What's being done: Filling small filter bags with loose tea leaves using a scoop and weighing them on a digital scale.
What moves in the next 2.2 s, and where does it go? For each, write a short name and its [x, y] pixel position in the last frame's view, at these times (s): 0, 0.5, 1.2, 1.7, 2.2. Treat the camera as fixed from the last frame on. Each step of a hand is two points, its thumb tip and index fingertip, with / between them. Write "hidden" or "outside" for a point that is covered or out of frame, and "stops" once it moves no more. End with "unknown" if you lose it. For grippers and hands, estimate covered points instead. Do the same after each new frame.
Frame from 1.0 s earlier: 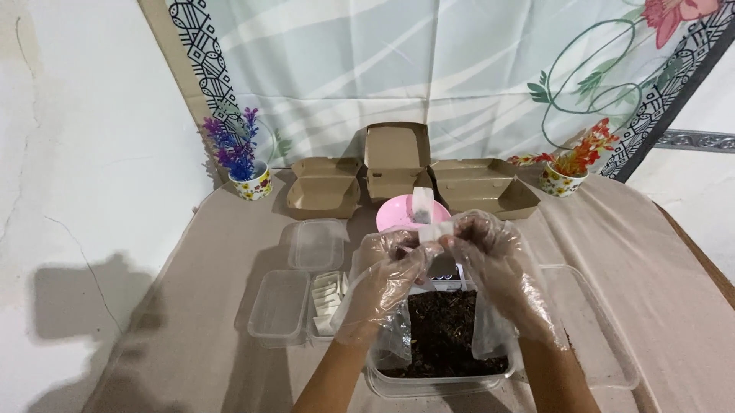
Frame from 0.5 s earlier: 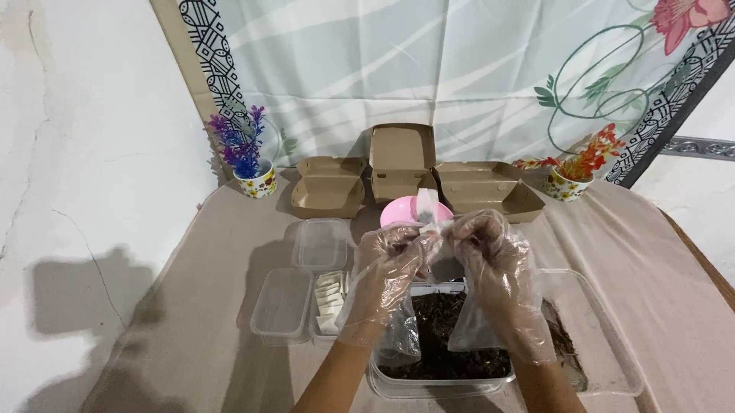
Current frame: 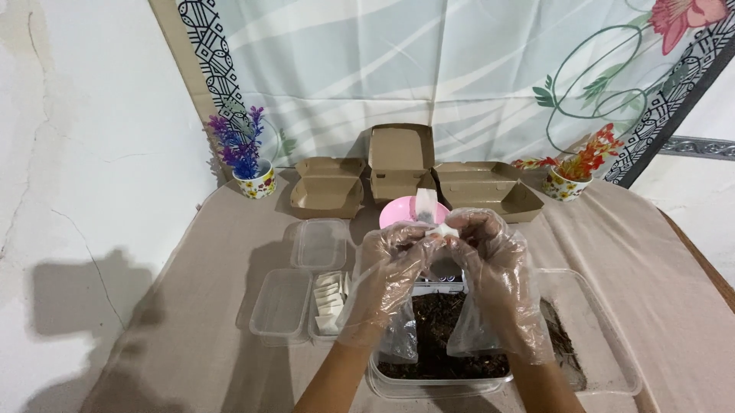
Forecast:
left hand: [426, 248]/[424, 232] [435, 238]/[431, 232] [443, 249]/[448, 235] [443, 241]/[439, 233] [438, 258]/[449, 250]
right hand: [472, 260]/[449, 242] [470, 242]/[461, 236] [461, 241]/[454, 234] [488, 235]/[472, 222] [454, 251]/[452, 243]

